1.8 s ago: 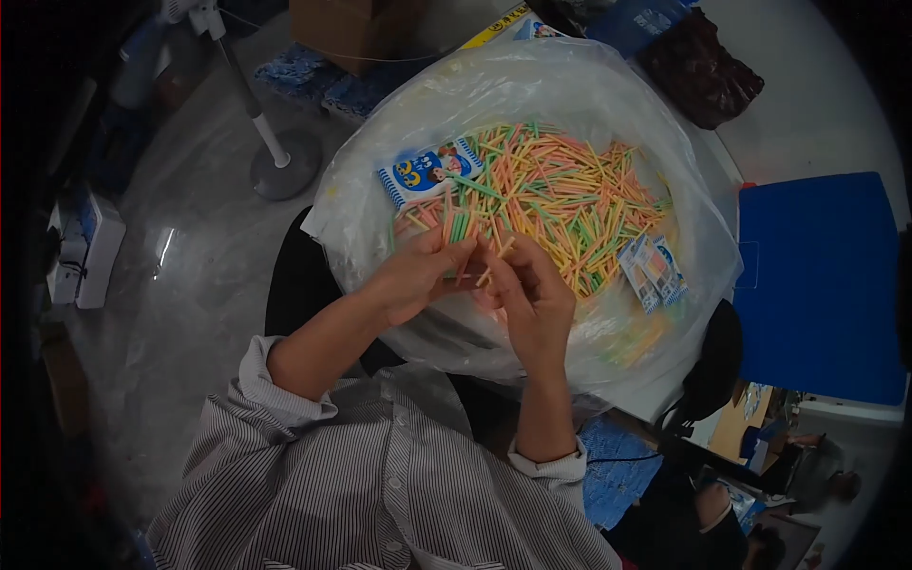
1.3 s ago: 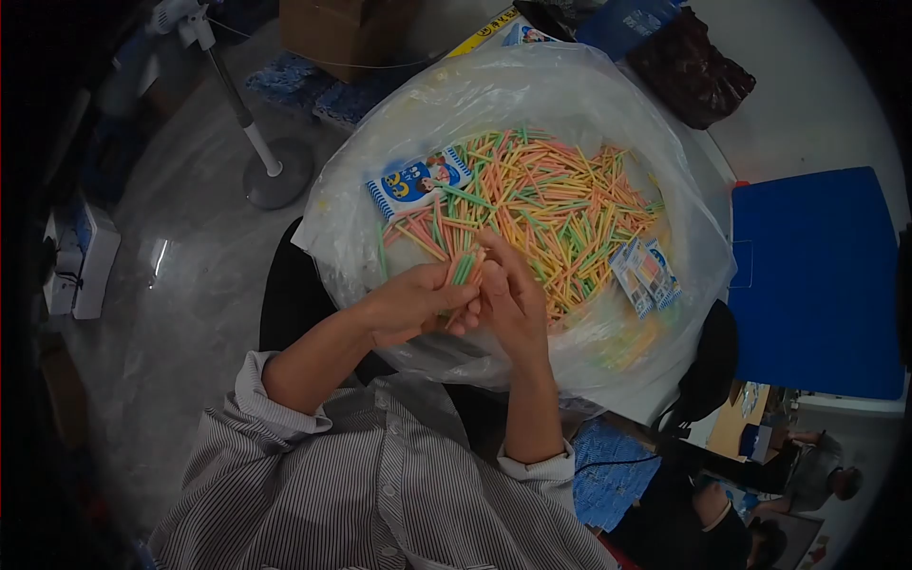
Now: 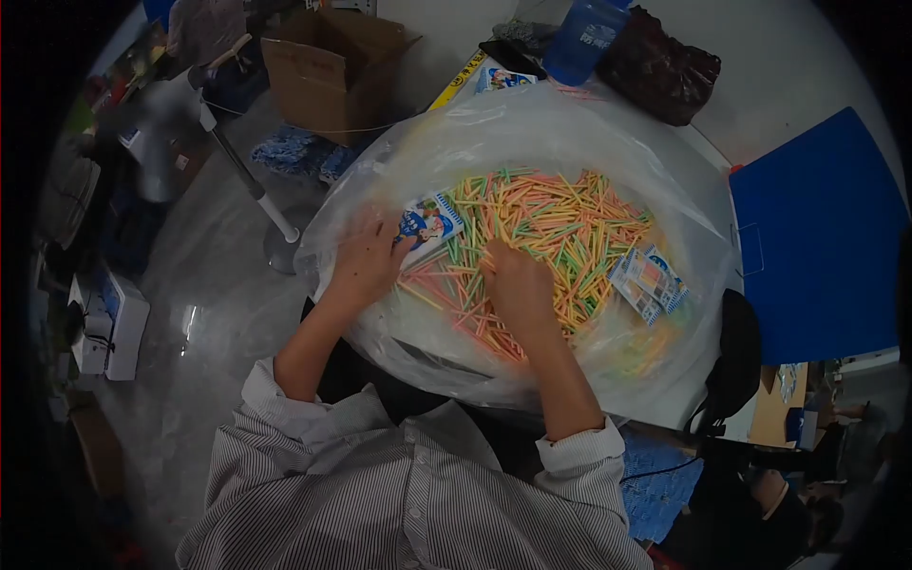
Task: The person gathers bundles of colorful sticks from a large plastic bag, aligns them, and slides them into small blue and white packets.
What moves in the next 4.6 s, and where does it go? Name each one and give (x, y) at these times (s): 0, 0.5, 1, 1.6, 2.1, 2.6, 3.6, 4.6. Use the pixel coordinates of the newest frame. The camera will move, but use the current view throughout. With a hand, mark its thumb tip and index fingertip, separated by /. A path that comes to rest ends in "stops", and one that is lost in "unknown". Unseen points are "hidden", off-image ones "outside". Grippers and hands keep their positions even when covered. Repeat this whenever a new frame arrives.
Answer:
bundle of colorful sticks: (492, 264) (510, 275) (506, 286) (505, 294) (506, 298) (540, 315) (518, 305) hidden
blue and white packet: (419, 228) (421, 229) (407, 239) (403, 238) (407, 236) (459, 300) (458, 295) (495, 332)
left hand: (411, 247)/(399, 208) (405, 262)/(411, 232) (384, 262)/(401, 230) (381, 247)/(393, 230) (391, 248)/(395, 227) (449, 299)/(445, 289) (456, 305)/(452, 277) (483, 319)/(482, 312)
right hand: (484, 268)/(493, 252) (508, 282)/(516, 265) (497, 294)/(511, 280) (499, 301)/(508, 283) (499, 304)/(507, 287) (501, 306)/(501, 298) (495, 292)/(499, 297) (494, 336)/(504, 294)

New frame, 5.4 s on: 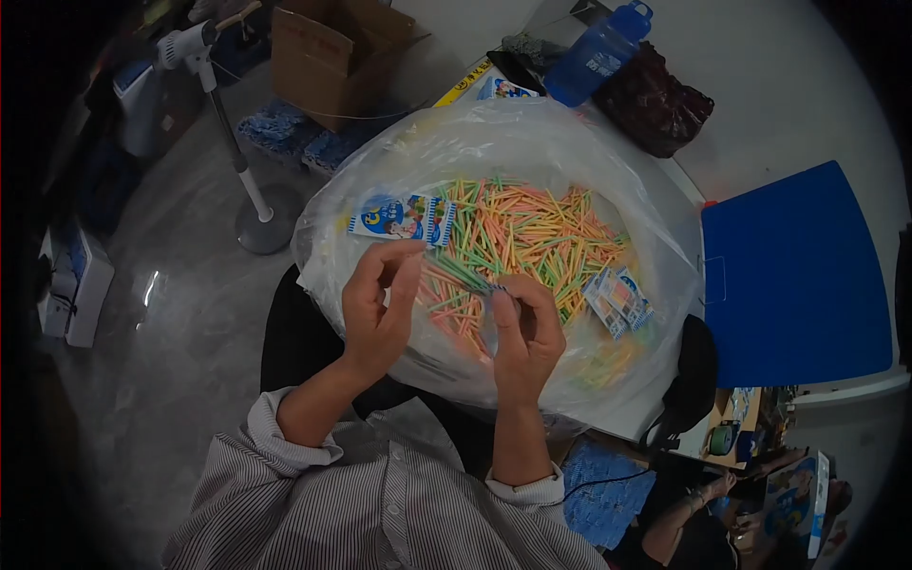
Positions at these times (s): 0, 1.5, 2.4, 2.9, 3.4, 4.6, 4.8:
blue and white packet: (486, 302) (472, 308) (616, 296) stops
bundle of colorful sticks: hidden hidden hidden hidden (519, 276) (419, 282) (421, 280)
left hand: (413, 266)/(418, 251) (467, 328)/(473, 309) (438, 419)/(471, 408) (446, 394)/(471, 379) (486, 300)/(493, 294) (424, 276)/(441, 269) (423, 276)/(439, 268)
right hand: (490, 297)/(497, 284) (531, 313)/(537, 292) (558, 321)/(564, 309) (486, 300)/(504, 295) (516, 289)/(516, 296) (491, 241)/(499, 241) (488, 260)/(495, 256)

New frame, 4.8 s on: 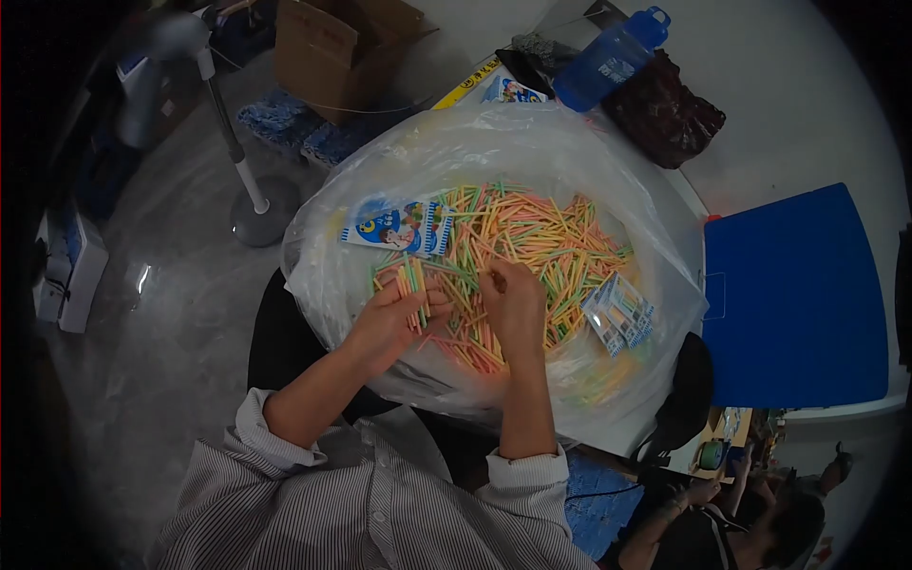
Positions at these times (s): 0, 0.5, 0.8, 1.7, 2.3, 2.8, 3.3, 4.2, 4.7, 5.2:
bundle of colorful sticks: (415, 292) (435, 300) (440, 299) (438, 298) (435, 308) (417, 282) (439, 325) (441, 307) stops
left hand: (417, 288)/(434, 280) (442, 274)/(457, 273) (441, 275)/(455, 271) (444, 286)/(459, 288) (448, 303)/(465, 301) (426, 268)/(440, 263) (455, 324)/(469, 322) (447, 306)/(454, 319) (449, 311)/(454, 325) (448, 312)/(451, 330)
right hand: (487, 273)/(495, 269) (465, 308)/(463, 292) (482, 308)/(482, 296) (463, 289)/(464, 284) (450, 291)/(446, 261) (469, 298)/(439, 272) (474, 302)/(444, 295) (462, 303)/(466, 290) (458, 304)/(453, 291) (458, 300)/(456, 293)

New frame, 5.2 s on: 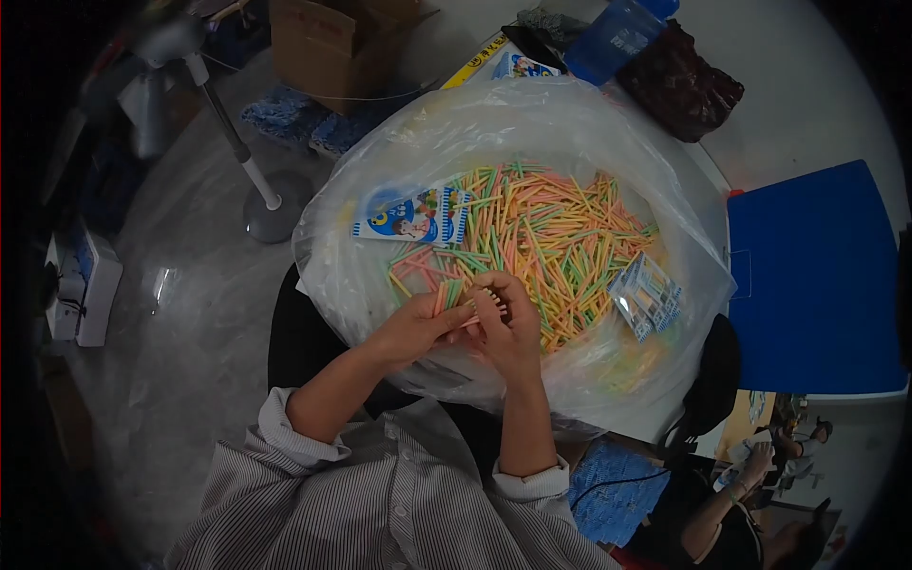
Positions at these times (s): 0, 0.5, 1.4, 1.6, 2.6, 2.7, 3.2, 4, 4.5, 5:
bundle of colorful sticks: (463, 302) (460, 303) (458, 308) (458, 308) (417, 310) (396, 308) (401, 287) (486, 296) (535, 301) (545, 306)
blue and white packet: (400, 215) (400, 215) (400, 215) (400, 215) (400, 215) (400, 215) (400, 215) (400, 215) (406, 216) (439, 277)
left hand: (468, 304)/(472, 323) (466, 305)/(471, 323) (468, 314)/(472, 328) (469, 309)/(472, 327) (433, 320)/(445, 327) (411, 302)/(425, 309) (408, 269)/(434, 266) (453, 348)/(466, 359) (399, 238)/(402, 213) (425, 271)/(416, 259)
right hand: (479, 292)/(476, 283) (472, 295)/(471, 284) (464, 290)/(458, 281) (466, 293)/(460, 286) (455, 273)/(454, 262) (445, 274)/(446, 260) (428, 300)/(437, 279) (451, 317)/(428, 321) (542, 286)/(538, 302) (518, 289)/(516, 277)

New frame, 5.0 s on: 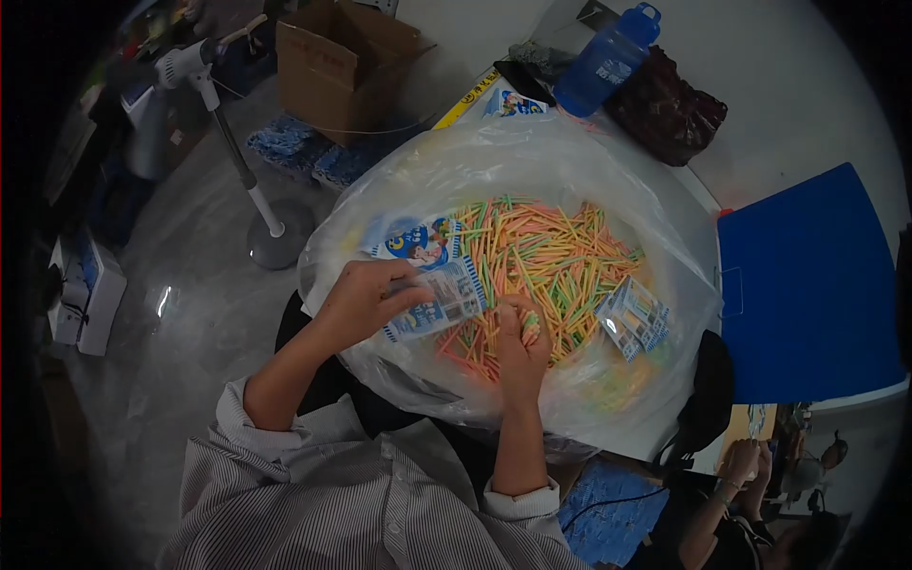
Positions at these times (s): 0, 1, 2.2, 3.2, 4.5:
bundle of colorful sticks: (530, 326) (487, 347) (496, 311) (473, 331) (474, 338)
blue and white packet: (433, 301) (444, 332) (467, 308) (459, 306) (458, 318)
left hand: (420, 294)/(411, 284) (431, 329)/(434, 303) (446, 317)/(446, 303) (445, 315)/(440, 307) (451, 315)/(449, 305)
right hand: (505, 311)/(503, 300) (451, 336)/(459, 324) (480, 311)/(486, 300) (460, 344)/(478, 326) (457, 353)/(489, 333)

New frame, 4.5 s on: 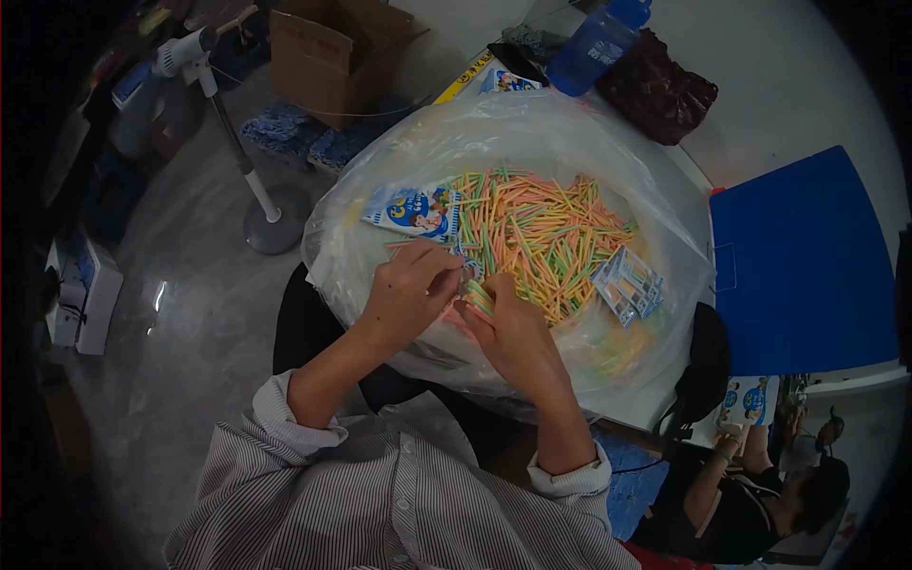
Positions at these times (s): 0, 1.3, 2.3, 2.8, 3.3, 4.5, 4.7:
blue and white packet: (463, 274) (468, 294) (630, 302) (641, 292) (650, 307) stops
left hand: (455, 274)/(453, 263) (461, 298)/(465, 272) (445, 289)/(446, 265) (445, 311)/(453, 295) (462, 355)/(463, 342) (485, 281)/(486, 246) (477, 273)/(486, 248)
right hand: (462, 310)/(492, 291) (523, 298)/(527, 289) (653, 312)/(660, 309) (644, 301)/(646, 301) (526, 341)/(537, 329) (498, 249)/(494, 257) (492, 262)/(483, 264)

